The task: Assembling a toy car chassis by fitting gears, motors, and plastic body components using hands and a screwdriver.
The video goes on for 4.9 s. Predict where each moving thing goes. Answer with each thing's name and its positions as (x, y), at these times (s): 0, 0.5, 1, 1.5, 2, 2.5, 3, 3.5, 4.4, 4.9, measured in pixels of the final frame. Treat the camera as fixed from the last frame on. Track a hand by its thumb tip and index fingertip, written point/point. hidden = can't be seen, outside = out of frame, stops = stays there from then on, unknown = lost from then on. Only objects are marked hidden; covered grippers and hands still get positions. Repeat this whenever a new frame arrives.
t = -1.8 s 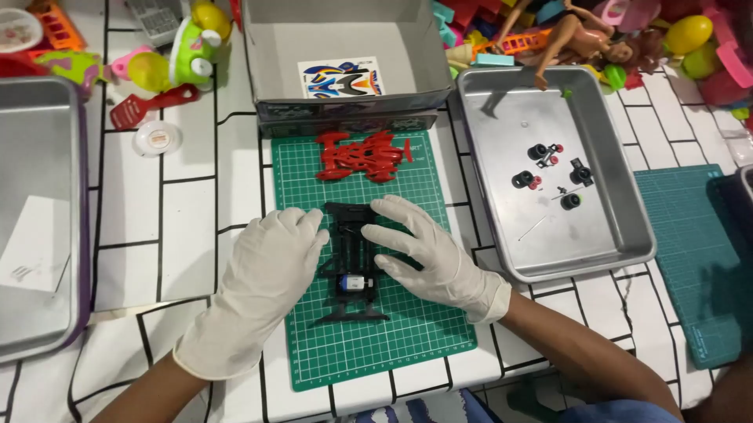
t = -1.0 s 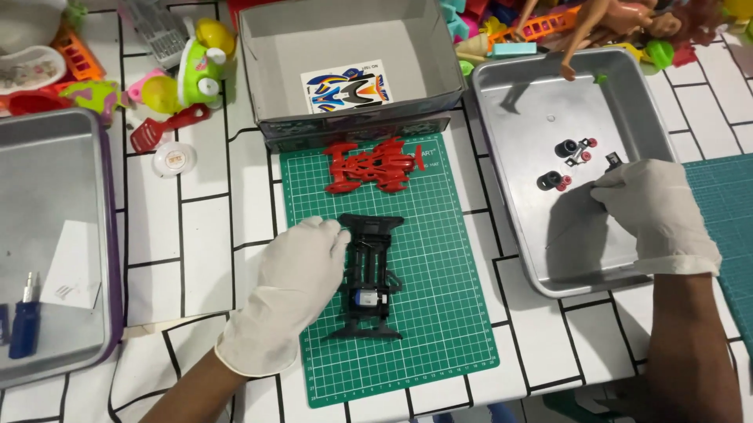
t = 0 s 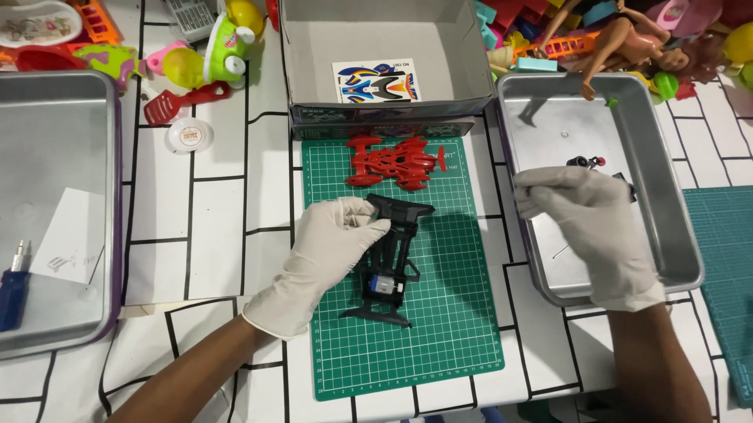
black toy car chassis with motor: (387, 258) (387, 261) (385, 261) (395, 261) (393, 262) (392, 260) (395, 265) (396, 258) (404, 261) (390, 249)
small black gear piece: hidden (435, 228) (426, 231) (427, 217) (398, 226) hidden hidden hidden hidden hidden
left hand: (387, 223)/(377, 224) (386, 229)/(378, 226) (383, 229)/(375, 226) (386, 231)/(385, 217) (385, 234)/(385, 215) (388, 234)/(388, 211) (394, 241)/(394, 217) (387, 233)/(384, 210) (394, 238)/(386, 213) (373, 227)/(366, 210)
right hand: (529, 190)/(517, 178) (443, 234)/(428, 227) (443, 239)/(442, 245) (441, 230)/(429, 224) (417, 228)/(405, 223) (414, 226)/(408, 220) (411, 234)/(411, 225) (411, 247)/(421, 195) (421, 235)/(430, 195) (624, 166)/(625, 158)

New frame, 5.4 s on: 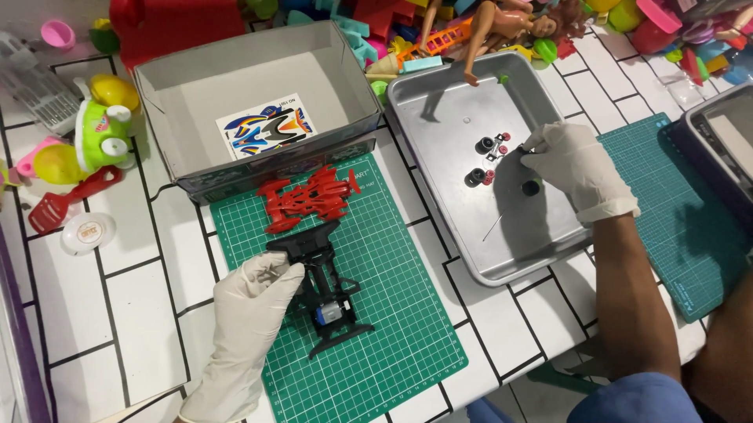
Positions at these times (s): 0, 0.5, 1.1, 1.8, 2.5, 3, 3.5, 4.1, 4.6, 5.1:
black toy car chassis with motor: (321, 289) (323, 290) (328, 289) (327, 292) (324, 295) (327, 296) (315, 303) (323, 299) stops
black plastic gear cover: (527, 149) (526, 154) (474, 167) (310, 255) (307, 264) (306, 266) (304, 264) (318, 266) stops
left hand: (299, 271)/(287, 257) (301, 273)/(289, 258) (310, 275)/(299, 255) (309, 279)/(306, 257) (308, 277)/(307, 258) (312, 280)/(311, 264) (306, 265)/(309, 260) (302, 269)/(307, 259) (307, 269)/(315, 281) (303, 272)/(299, 302)
right hand: (530, 161)/(527, 154) (548, 169)/(538, 158) (469, 183)/(489, 175) (338, 276)/(312, 247) (337, 279)/(316, 264) (334, 281)/(317, 272) (324, 278)/(310, 272) (333, 273)/(331, 257) (335, 262)/(340, 261) (341, 267)/(345, 260)

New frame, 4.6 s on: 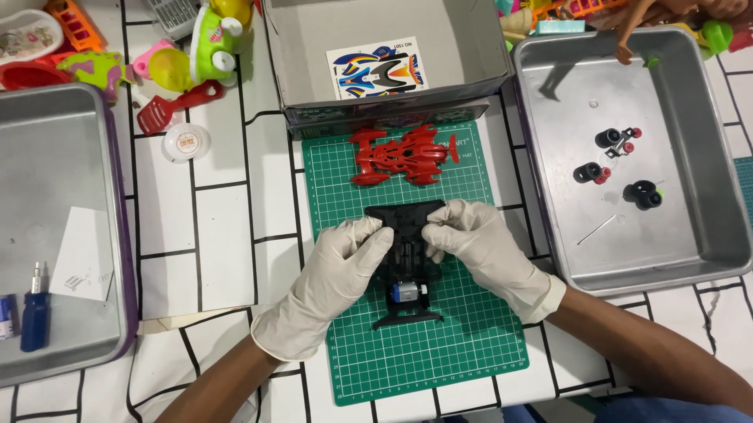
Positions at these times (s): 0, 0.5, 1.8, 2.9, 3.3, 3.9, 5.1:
black toy car chassis with motor: (407, 263) (403, 266) (397, 264) (393, 261) (394, 263) (392, 268) (391, 257)
small black switch clip: (620, 143) (620, 143) (620, 143) (620, 134) (457, 244) (389, 253) hidden
left hand: (388, 231)/(392, 245) (389, 234)/(377, 263) (384, 230)/(382, 236) (378, 227)/(387, 231) (379, 231)/(389, 221) (379, 240)/(384, 232) (386, 248)/(378, 221)
right hand: (418, 231)/(422, 231) (421, 237)/(426, 230) (655, 177)/(656, 161) (633, 150)/(612, 128) (459, 262)/(439, 209) (393, 249)/(400, 263) (436, 225)/(435, 226)

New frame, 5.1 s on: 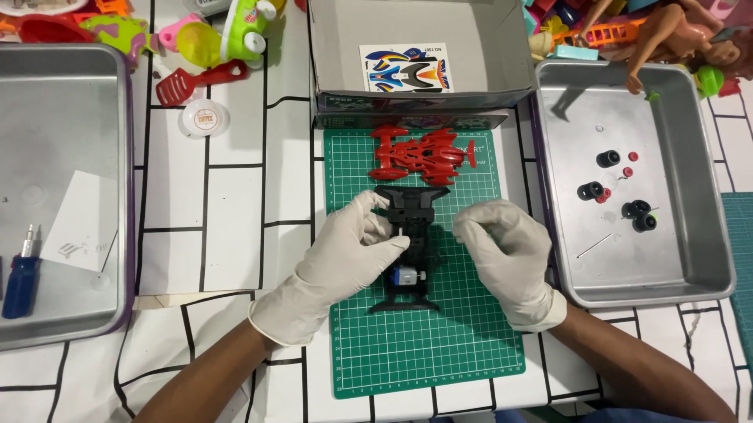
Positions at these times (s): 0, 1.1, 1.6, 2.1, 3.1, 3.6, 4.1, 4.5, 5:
thin metal axle: (594, 246) hidden (676, 211) (639, 207) (431, 236) (425, 250) (424, 245) (422, 249) hidden
black toy wheel: (638, 208) (638, 208) (638, 208) (649, 218) (405, 226) (404, 232) (401, 230) (403, 236) (414, 240)
left hand: (405, 239)/(397, 214) (392, 210)/(387, 197) (397, 212)/(375, 183) (383, 200)/(372, 191) (417, 245)/(421, 204) (418, 246)/(424, 215) (422, 245)/(418, 219) (424, 240)/(417, 224) (430, 241)/(426, 235)
right hand: (457, 221)/(458, 221) (633, 267)/(613, 248) (699, 219)/(677, 239) (661, 214)/(652, 225) (441, 251)/(435, 230) (439, 252)/(435, 245) (437, 253)/(430, 244) (436, 262)/(429, 247) (464, 251)/(432, 241)

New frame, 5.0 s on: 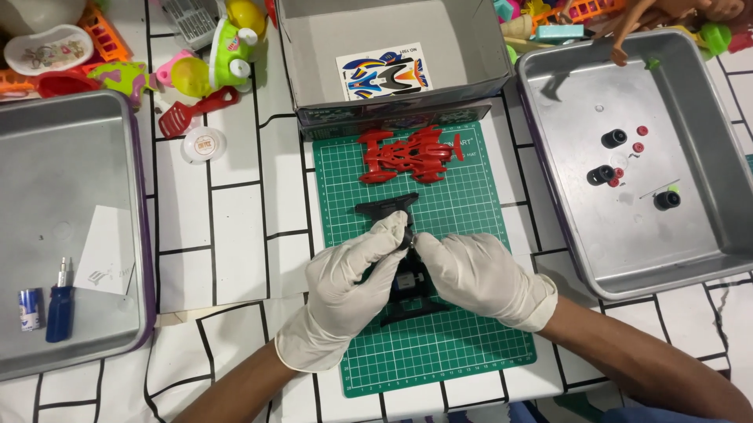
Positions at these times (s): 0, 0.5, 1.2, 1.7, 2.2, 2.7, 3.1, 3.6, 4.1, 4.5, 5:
black toy car chassis with motor: (400, 260) (400, 260) (400, 260) (391, 255) (387, 252) (386, 251) (386, 250) (387, 253) stops
thin metal axle: hidden hidden hidden hidden (435, 289) (433, 284) (433, 285) (426, 270) stops
black toy wheel: (406, 239) (411, 239) (444, 245) (469, 234) hidden hidden hidden hidden hidden hidden (435, 292)
left hand: (408, 238)/(401, 233) (410, 243)/(403, 234) (441, 261)/(444, 238) (413, 298)/(415, 233) (417, 299)/(393, 224) (422, 288)/(393, 224) (422, 287)/(391, 222) (427, 290)/(386, 222) (422, 287)/(388, 227) (421, 289)/(390, 228) (428, 289)/(392, 229)
right hand: (452, 245)/(418, 238) (440, 250)/(425, 234) (439, 256)/(422, 222) (473, 242)/(463, 234) (455, 328)/(432, 322) (456, 328)/(435, 313) (456, 326)/(436, 312) (450, 294)/(424, 289) (445, 292)/(419, 283) (442, 288)/(422, 279) (459, 313)/(459, 291)

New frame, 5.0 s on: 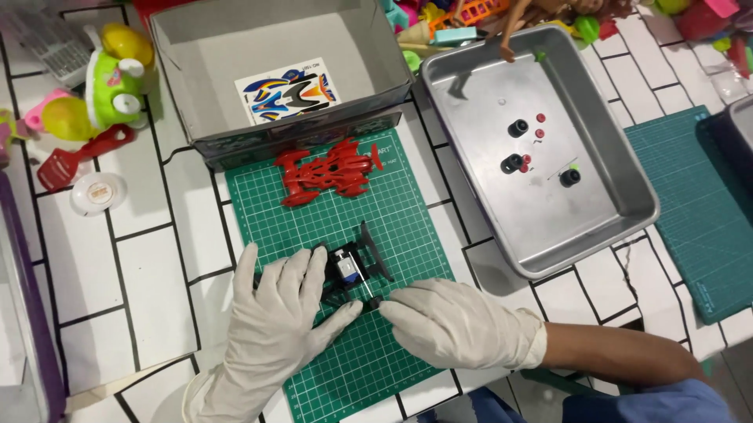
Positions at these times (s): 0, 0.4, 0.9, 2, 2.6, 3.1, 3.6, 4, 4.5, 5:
left hand: (364, 303)/(317, 250) (371, 324)/(325, 255) (363, 312)/(317, 252) (358, 306)/(322, 253) (356, 308)/(333, 255) (355, 254)/(346, 237) (347, 246)/(339, 255) (345, 247)/(344, 255) (351, 266)/(349, 254) (367, 316)/(345, 243)
right hand: (393, 324)/(387, 303) (615, 167)/(589, 162) (566, 171)/(564, 172) (347, 248)/(330, 244) (351, 250)/(330, 231) (375, 312)/(368, 292) (383, 301)/(373, 294) (384, 301)/(374, 292) (383, 303)/(376, 291) (405, 284)/(378, 289)

